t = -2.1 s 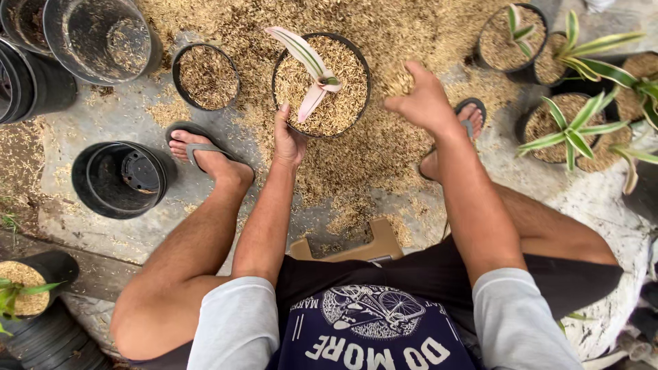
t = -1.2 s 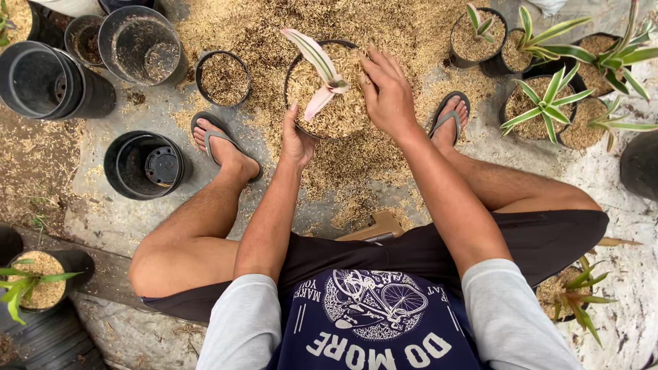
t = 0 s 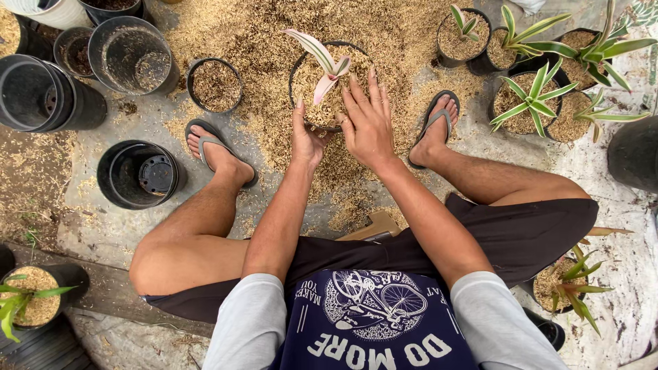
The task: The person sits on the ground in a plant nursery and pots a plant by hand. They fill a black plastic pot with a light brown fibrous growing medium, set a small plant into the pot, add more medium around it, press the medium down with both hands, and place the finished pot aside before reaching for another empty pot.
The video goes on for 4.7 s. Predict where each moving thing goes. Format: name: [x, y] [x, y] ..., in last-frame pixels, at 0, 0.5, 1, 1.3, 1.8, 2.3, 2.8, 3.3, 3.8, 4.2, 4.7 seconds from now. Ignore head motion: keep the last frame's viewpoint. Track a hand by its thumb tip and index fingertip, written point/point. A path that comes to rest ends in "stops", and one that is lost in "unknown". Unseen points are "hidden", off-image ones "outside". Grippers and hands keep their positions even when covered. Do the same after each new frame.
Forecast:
black pot with pink-leaved plant: [331, 86] [342, 94] [340, 93] [334, 85] [346, 99] [350, 75] [340, 88] [332, 86] [322, 92] [316, 125] [322, 136]
left hand: [299, 102]/[303, 104] [301, 101]/[312, 100] [301, 103]/[305, 103] [298, 102]/[305, 103] [299, 94]/[308, 100] [314, 110]/[310, 99] [316, 97]/[303, 73] [297, 102]/[308, 93] [295, 109]/[302, 101] [280, 135]/[289, 127] [283, 139]/[292, 138]
right hand: [346, 112]/[350, 86] [393, 68]/[395, 61] [359, 99]/[356, 84] [348, 113]/[350, 93] [393, 78]/[388, 79] [385, 89]/[378, 81] [368, 99]/[379, 90] [364, 92]/[388, 66] [339, 107]/[342, 80] [358, 129]/[361, 125] [339, 133]/[342, 129]

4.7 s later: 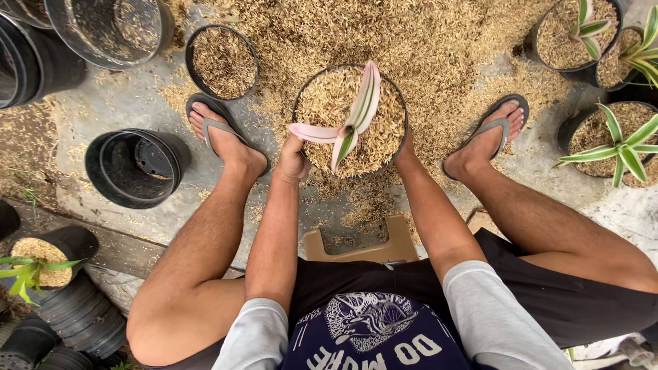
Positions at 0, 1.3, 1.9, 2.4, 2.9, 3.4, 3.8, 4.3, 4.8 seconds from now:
black pot with pink-leaved plant: [350, 121] [369, 111] [375, 112] [381, 112] [412, 87] [405, 104] [390, 83] [421, 105] [411, 62]
left hand: [303, 125]/[314, 119] [319, 114]/[334, 92] [326, 116]/[334, 93] [321, 116]/[324, 89] [321, 95]/[327, 71] [342, 140]/[356, 97] [316, 111]/[338, 76] [364, 90]/[379, 84] [353, 52]/[361, 40]
right hand: [371, 121]/[375, 112] [450, 94]/[434, 61] [403, 125]/[406, 88] [443, 108]/[435, 83] [496, 117]/[471, 61] [518, 115]/[506, 49] [491, 119]/[434, 64] [511, 139]/[447, 72] [485, 88]/[453, 37]

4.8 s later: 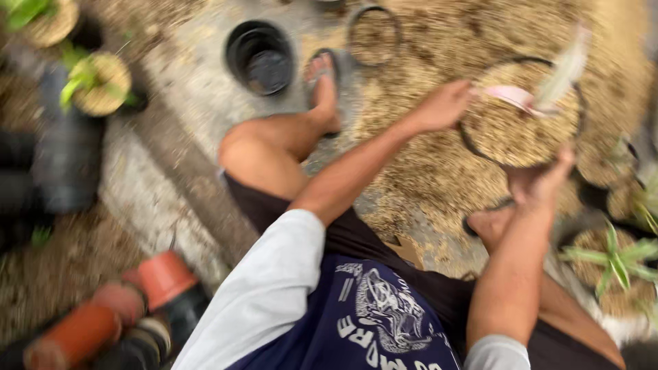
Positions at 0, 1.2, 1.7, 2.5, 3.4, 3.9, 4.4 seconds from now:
black pot with pink-leaved plant: [520, 112] [200, 43] [147, 139] [148, 151] stops
black plastic pot with drainage holes: [259, 59] [259, 59] [259, 59] [259, 59] [256, 63] [252, 63] [250, 46]
left hand: [487, 85]/[486, 87] [167, 66]/[172, 55] [152, 161]/[156, 156] [230, 185]/[239, 194] [226, 68]/[217, 68] [225, 69]/[218, 74] [230, 67]/[235, 67]
right hand: [564, 151]/[545, 120] [469, 159]/[482, 154] [471, 173]/[485, 166] [443, 190]/[463, 173] [452, 199]/[462, 195] stops

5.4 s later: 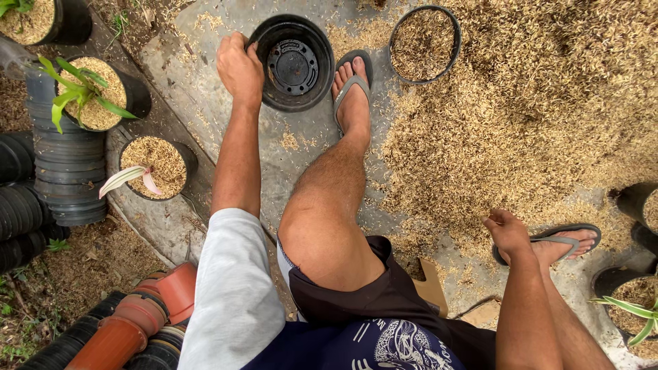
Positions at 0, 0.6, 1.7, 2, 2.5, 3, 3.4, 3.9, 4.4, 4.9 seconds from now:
black plastic pot with drainage holes: [290, 63] [285, 62] [309, 57] [309, 39] outside outside stops
black plastic pot with soil residue: hidden hidden hidden [334, 109] [305, 58] [311, 60] [279, 27] [386, 73] [483, 137] [480, 147]
left hand: [251, 44]/[245, 45] [246, 64]/[239, 42] [298, 36]/[300, 30] [280, 10]/outside [270, 32]/[265, 18] [277, 25]/[276, 20] [238, 9]/[234, 6] [350, 34]/[350, 21] [471, 99]/[489, 86] [463, 112]/[483, 98]
right hand: [482, 218]/[493, 211] [481, 213]/[492, 206] [345, 42]/[343, 37] [363, 26]/[366, 18] outside [345, 49]/[350, 32] [407, 40]/[405, 31] [433, 180]/[441, 156] unknown

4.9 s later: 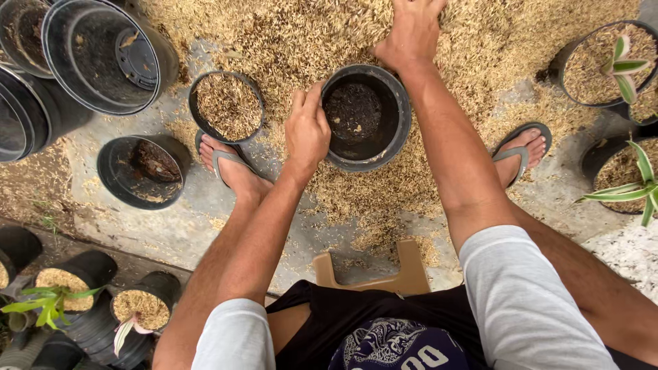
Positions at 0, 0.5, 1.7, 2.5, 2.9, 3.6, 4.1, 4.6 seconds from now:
black plastic pot with soil residue: [363, 117] [361, 110] [342, 131] [350, 139] [351, 147] stops
black pot with green-and-white striped plant: [627, 177] [627, 177] [627, 177] [627, 177] [627, 177] [602, 195] outside [479, 202]
left hand: [315, 106]/[321, 82] [315, 95]/[319, 74] [337, 132]/[334, 119] [327, 127]/[325, 114] [269, 133]/[266, 123] [279, 136]/[277, 126] [403, 172]/[403, 142] [327, 196]/[349, 127]
right hand: [379, 45]/outside [404, 61]/[415, 12] [379, 184]/[378, 159] [541, 133]/[544, 138] [547, 208]/[537, 204] [585, 204]/[574, 194] outside outside/[615, 150]

